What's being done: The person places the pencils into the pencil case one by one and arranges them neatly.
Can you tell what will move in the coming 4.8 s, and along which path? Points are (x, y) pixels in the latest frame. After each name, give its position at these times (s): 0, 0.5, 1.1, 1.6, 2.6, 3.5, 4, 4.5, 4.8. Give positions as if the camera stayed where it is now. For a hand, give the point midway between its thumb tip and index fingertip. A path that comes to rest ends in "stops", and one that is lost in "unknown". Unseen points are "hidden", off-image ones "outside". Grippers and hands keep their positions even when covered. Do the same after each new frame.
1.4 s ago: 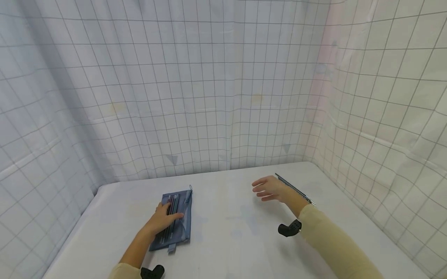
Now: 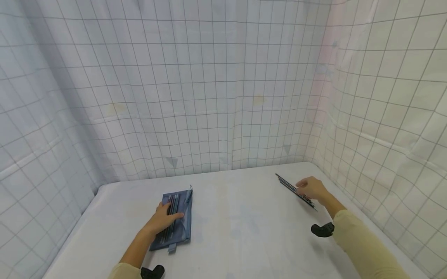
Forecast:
dark pencil: (296, 193) (296, 193) (297, 196) (295, 192) (274, 195) (250, 200) (240, 202) (223, 207) (213, 211)
right hand: (289, 188) (292, 195) (292, 197) (287, 193) (267, 194) (243, 198) (232, 202) (215, 205) (205, 208)

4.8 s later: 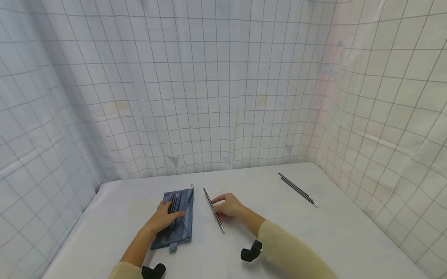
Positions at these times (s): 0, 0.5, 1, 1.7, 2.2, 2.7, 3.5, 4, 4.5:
dark pencil: (214, 210) (200, 211) (193, 210) (183, 215) hidden hidden hidden hidden hidden
right hand: (206, 208) (193, 210) (185, 207) (178, 207) (180, 205) (184, 202) (199, 197) (210, 191) (225, 187)

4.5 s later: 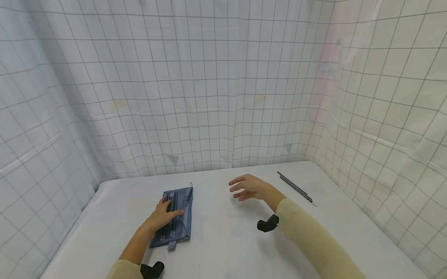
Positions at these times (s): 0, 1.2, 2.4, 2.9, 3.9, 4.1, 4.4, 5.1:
dark pencil: (298, 191) (298, 191) (298, 191) (297, 192) (295, 186) (291, 188) (282, 188) (263, 190)
right hand: (225, 186) (258, 182) (290, 188) (291, 192) (287, 187) (284, 187) (274, 187) (256, 189)

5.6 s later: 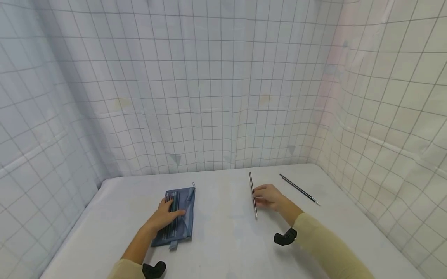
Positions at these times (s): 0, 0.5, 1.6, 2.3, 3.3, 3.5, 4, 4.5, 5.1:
dark pencil: (254, 195) (237, 200) (209, 211) (201, 211) (185, 214) (182, 213) hidden hidden hidden
right hand: (246, 194) (229, 198) (201, 208) (192, 209) (179, 205) (179, 204) (183, 200) (196, 199) (213, 193)

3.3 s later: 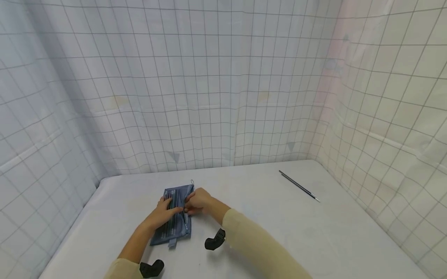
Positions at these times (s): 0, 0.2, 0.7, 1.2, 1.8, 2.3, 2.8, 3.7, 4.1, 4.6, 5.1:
right hand: (177, 204) (178, 202) (182, 199) (195, 197) (212, 191) (221, 189) (231, 185) (267, 178) (281, 178) (293, 184) (291, 186)

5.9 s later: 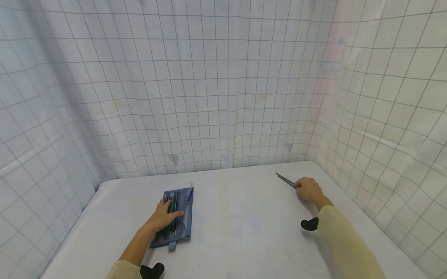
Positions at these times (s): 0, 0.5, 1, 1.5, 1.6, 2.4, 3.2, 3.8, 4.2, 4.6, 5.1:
dark pencil: (296, 187) (295, 186) (288, 184) (278, 184) (275, 185) (253, 192) (230, 200) (213, 206) (204, 208) (196, 211) (188, 212)
right hand: (290, 188) (288, 187) (280, 183) (271, 182) (267, 182) (245, 189) (223, 195) (206, 200) (196, 201) (188, 208) (181, 207)

